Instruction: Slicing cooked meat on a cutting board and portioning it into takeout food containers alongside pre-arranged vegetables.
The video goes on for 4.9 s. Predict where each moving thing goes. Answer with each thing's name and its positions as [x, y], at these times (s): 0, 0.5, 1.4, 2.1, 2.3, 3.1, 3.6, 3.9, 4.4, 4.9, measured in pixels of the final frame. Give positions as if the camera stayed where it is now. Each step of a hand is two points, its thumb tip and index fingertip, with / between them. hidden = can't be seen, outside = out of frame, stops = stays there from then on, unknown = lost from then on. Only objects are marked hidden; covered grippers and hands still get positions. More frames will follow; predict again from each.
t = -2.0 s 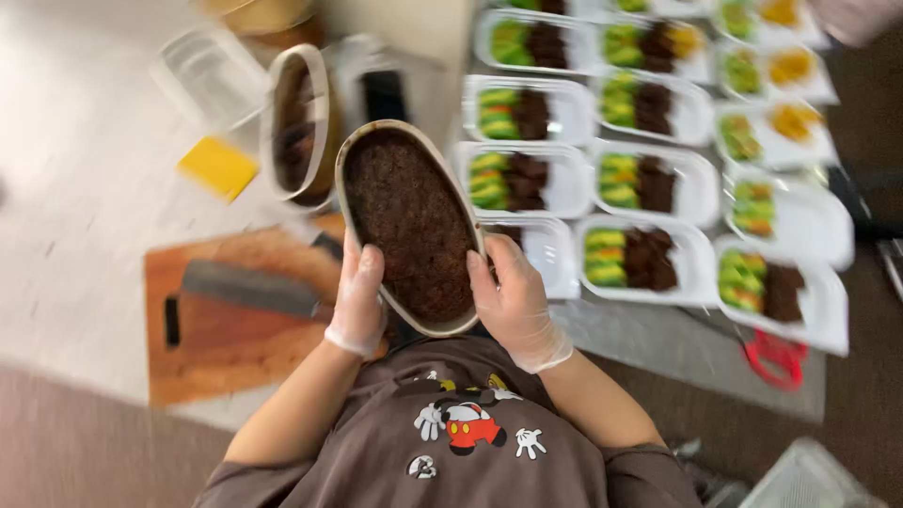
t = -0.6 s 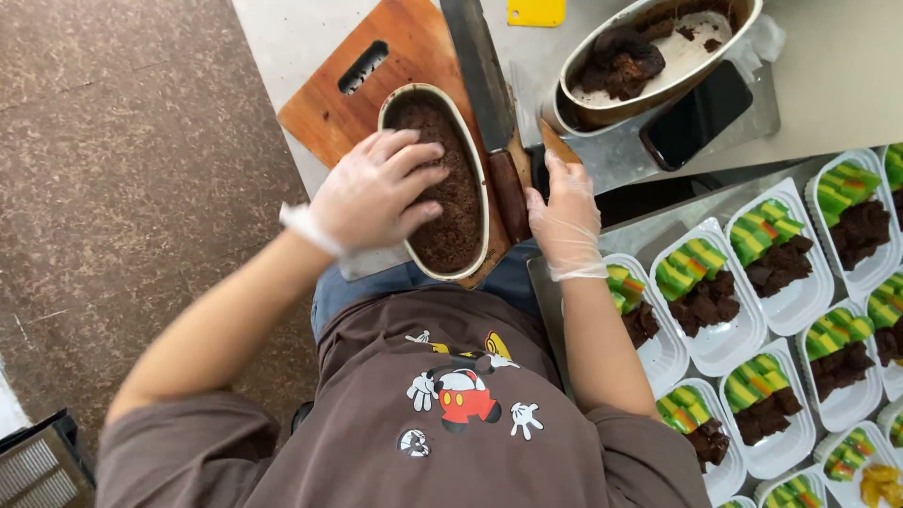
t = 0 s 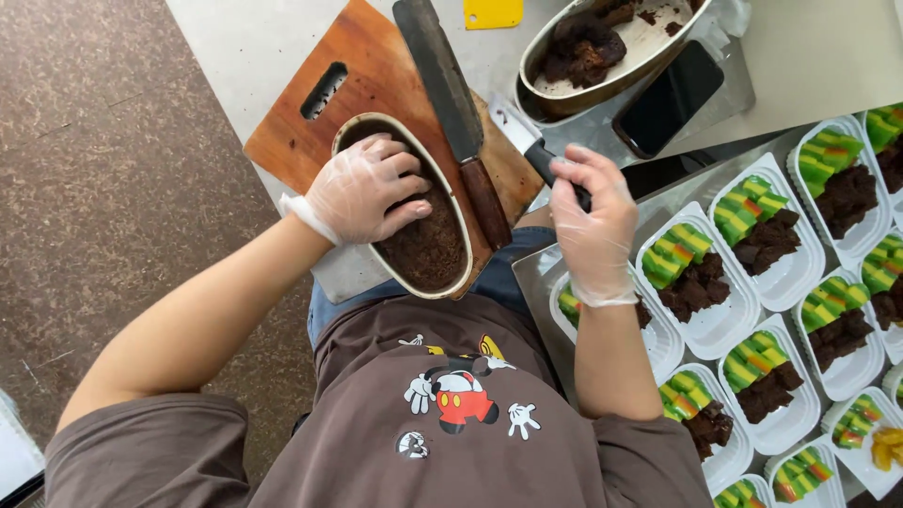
oval metal pan of cooked meat: [404, 206] [399, 209] [401, 208] [405, 210] [405, 211] [399, 218] [401, 223] [403, 215] [403, 216] [391, 249]
small black-handled knife: [538, 151] [540, 196] [424, 136] [459, 168] [469, 173] [582, 194] [500, 148] stops
left hand: [428, 214]/[424, 190] [427, 248]/[432, 205] [427, 244]/[429, 209] [428, 242]/[430, 209] [429, 243]/[430, 209] [438, 244]/[439, 211] [452, 236]/[439, 218] [456, 231]/[442, 223] [459, 230]/[462, 222] [355, 210]/[374, 188]
right hand: [558, 183]/[555, 166] [538, 181]/[574, 170] [385, 126]/[406, 110] [428, 156]/[449, 144] [439, 156]/[460, 146] [607, 209]/[619, 199] [521, 241]/[511, 179] [421, 325]/[472, 240] [415, 277]/[505, 200] [369, 291]/[375, 241]

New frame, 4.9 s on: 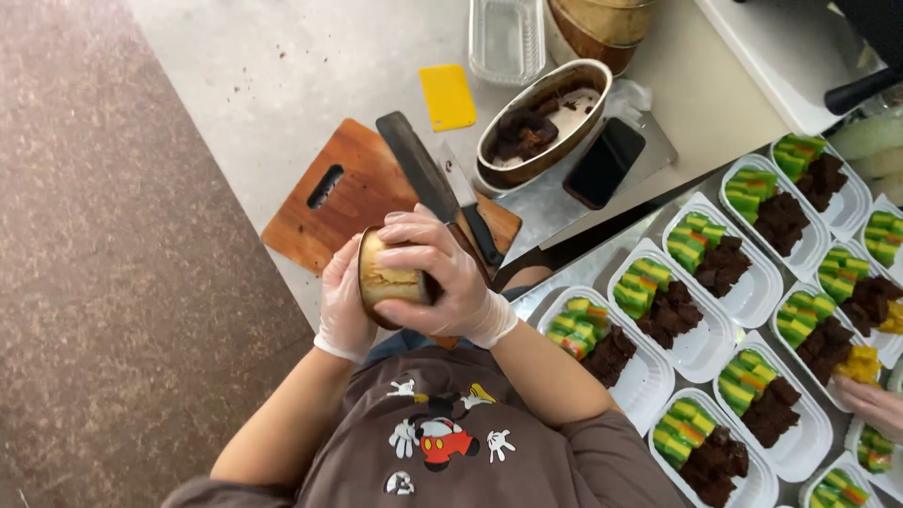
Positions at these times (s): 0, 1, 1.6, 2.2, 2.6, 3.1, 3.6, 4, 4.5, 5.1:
oval metal pan of cooked meat: [395, 277] [354, 258] [355, 271] [355, 270] [358, 270] [359, 269] [357, 267] [361, 255] [367, 256] [376, 259]
small black-handled knife: [468, 206] [465, 194] [386, 218] [353, 225] [381, 232] [398, 241] [429, 266] [480, 232] [465, 207] [519, 211]
left hand: [361, 254]/[376, 236] [382, 280]/[377, 250] [379, 299]/[377, 269] [378, 298]/[376, 269] [380, 292]/[374, 264] [380, 291]/[375, 264] [379, 285]/[375, 262] [396, 266]/[371, 232] [436, 273]/[436, 254] [387, 224]/[377, 208]
right hand: [382, 307]/[386, 258] [486, 239]/[495, 219] [428, 226]/[423, 212] [341, 232]/[344, 223] [365, 239]/[370, 232] [382, 247]/[389, 241] [415, 267]/[422, 266] [494, 230]/[495, 228] [465, 236]/[460, 219] [534, 240]/[544, 217]

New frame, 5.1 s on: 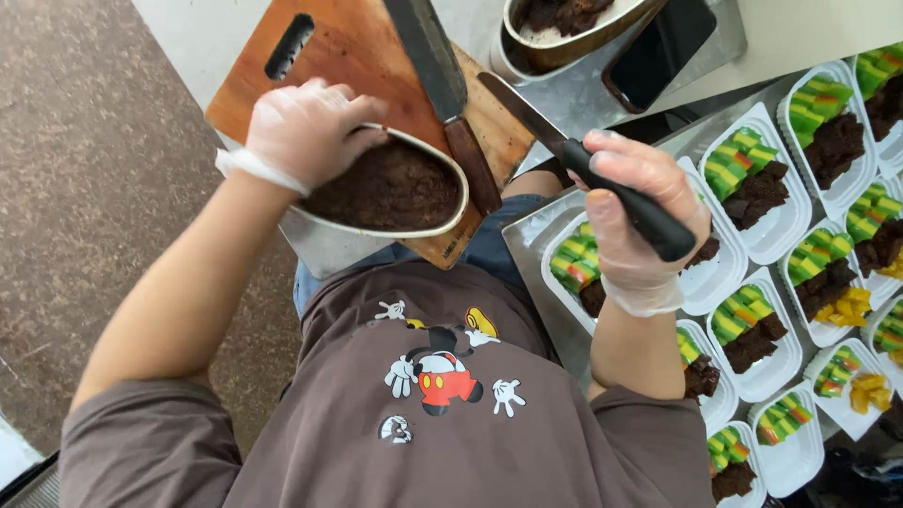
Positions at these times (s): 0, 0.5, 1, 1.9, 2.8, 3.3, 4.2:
oval metal pan of cooked meat: [370, 181] [402, 195] [403, 201] [403, 205] [402, 204] [400, 207] [397, 195]
small black-handled knife: [574, 155] [531, 138] [442, 130] [499, 137] [459, 174] [474, 196] [523, 256]
left hand: [386, 137]/[374, 113] [417, 197]/[407, 132] [442, 227]/[441, 171] [434, 208]/[436, 172] [434, 221]/[426, 191] [429, 218]/[423, 193] [424, 192]/[414, 168]
right hand: [585, 197]/[604, 165] [510, 156]/[519, 121] [429, 146]/[427, 128] [478, 125]/[487, 120] [435, 161]/[442, 160] [451, 173]/[462, 181] [518, 244]/[527, 248]

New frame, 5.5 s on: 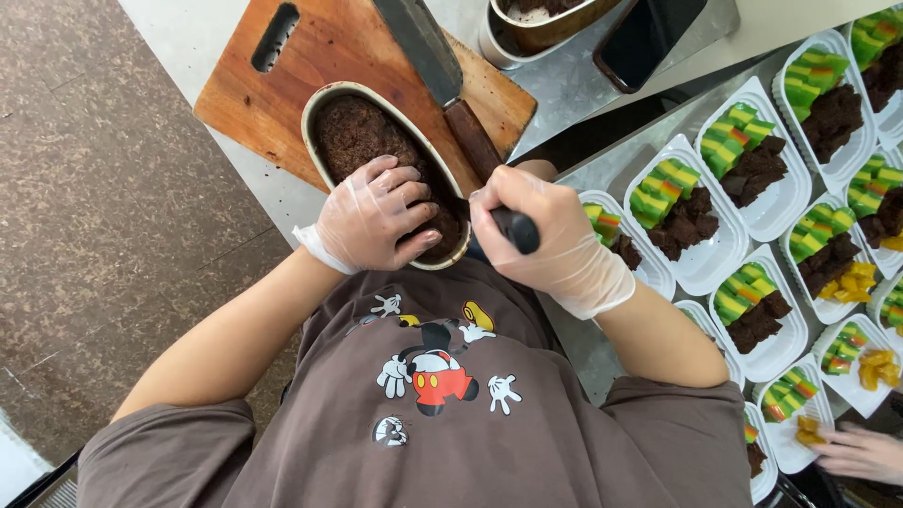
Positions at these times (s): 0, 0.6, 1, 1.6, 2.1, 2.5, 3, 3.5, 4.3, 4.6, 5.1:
oval metal pan of cooked meat: [387, 175] [384, 175] [371, 180] [378, 189] [364, 181] [369, 206] [374, 213] [364, 204] [342, 209] [348, 206] [339, 209]
small black-handled knife: [499, 223] [527, 218] [462, 115] [468, 104] stops
left hand: [434, 236]/[430, 210] [434, 231]/[437, 207] [445, 255]/[432, 222] [447, 258]/[434, 244] [437, 221]/[438, 215] [319, 169]/[366, 141] [330, 192]/[360, 144] [346, 171]/[386, 151] [318, 162]/[366, 152] [322, 168]/[365, 152] [301, 174]/[361, 156]
right hand: [480, 203]/[496, 208] [523, 197]/[537, 201] [468, 160]/[447, 138] [452, 292]/[470, 204] [410, 260]/[452, 177] [332, 264]/[346, 194] [329, 261]/[349, 192] [322, 265]/[325, 200] [305, 267]/[297, 202] [314, 263]/[305, 196] [309, 271]/[295, 208]

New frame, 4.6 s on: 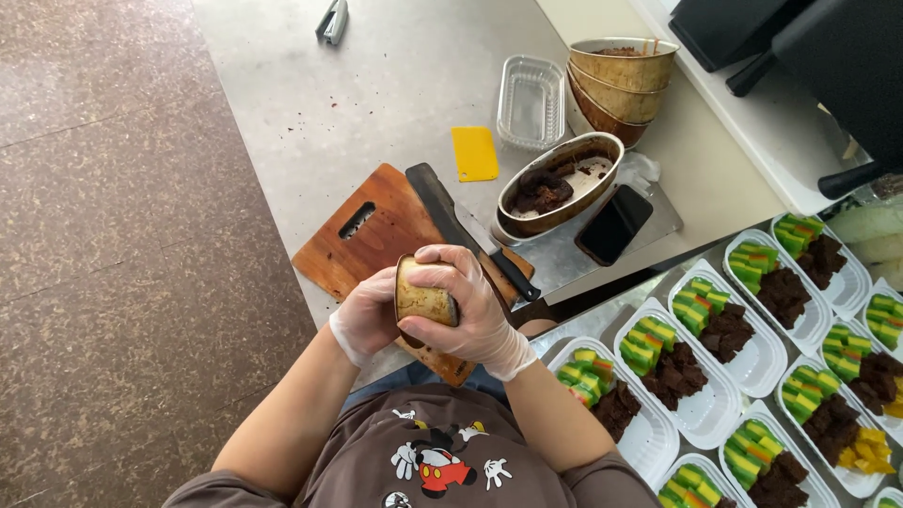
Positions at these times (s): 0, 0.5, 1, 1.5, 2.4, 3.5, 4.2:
oval metal pan of cooked meat: [425, 296] [418, 299] [414, 297] [431, 300] [429, 315] [427, 310] [424, 296]
left hand: [406, 276]/[432, 270] [392, 279]/[429, 273] [392, 284]/[420, 267] [409, 313]/[431, 287] [409, 336]/[439, 319] [412, 364]/[440, 342] [406, 335]/[459, 311]
right hand: [403, 327]/[412, 277] [399, 332]/[405, 284] [394, 327]/[402, 279] [411, 330]/[419, 283] [411, 355]/[417, 301] [414, 349]/[412, 298] [410, 325]/[406, 278]

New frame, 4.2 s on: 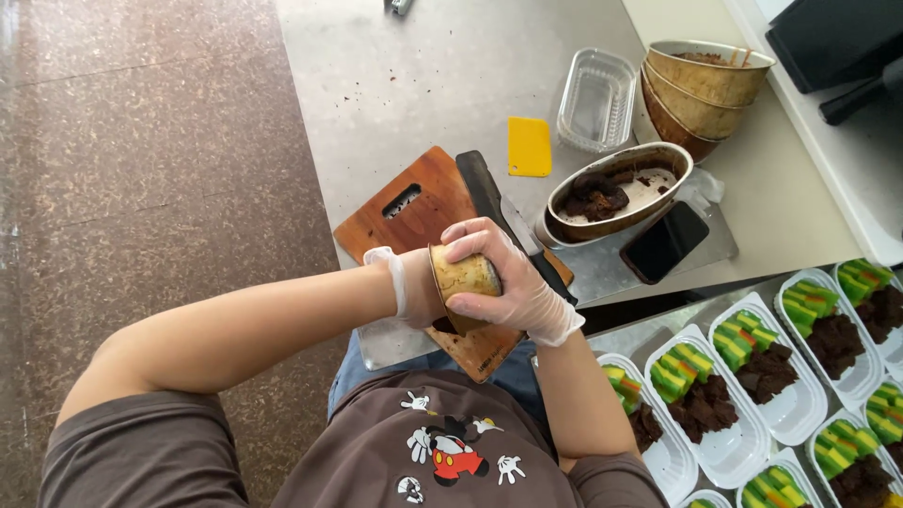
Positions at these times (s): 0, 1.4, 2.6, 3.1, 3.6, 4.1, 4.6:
oval metal pan of cooked meat: [463, 281] [474, 251] [454, 289] [452, 280] [434, 276] [428, 273] [425, 278]
left hand: [437, 317]/[492, 301] [439, 253]/[479, 226] [423, 295]/[462, 258] [431, 285]/[457, 260] [407, 263]/[445, 244] [407, 251]/[440, 241] [405, 251]/[440, 245]
right hand: [450, 308]/[452, 260] [472, 313]/[502, 200] [443, 338]/[451, 239] [439, 326]/[462, 231] [419, 322]/[441, 224] [413, 319]/[435, 223] [412, 320]/[432, 226]

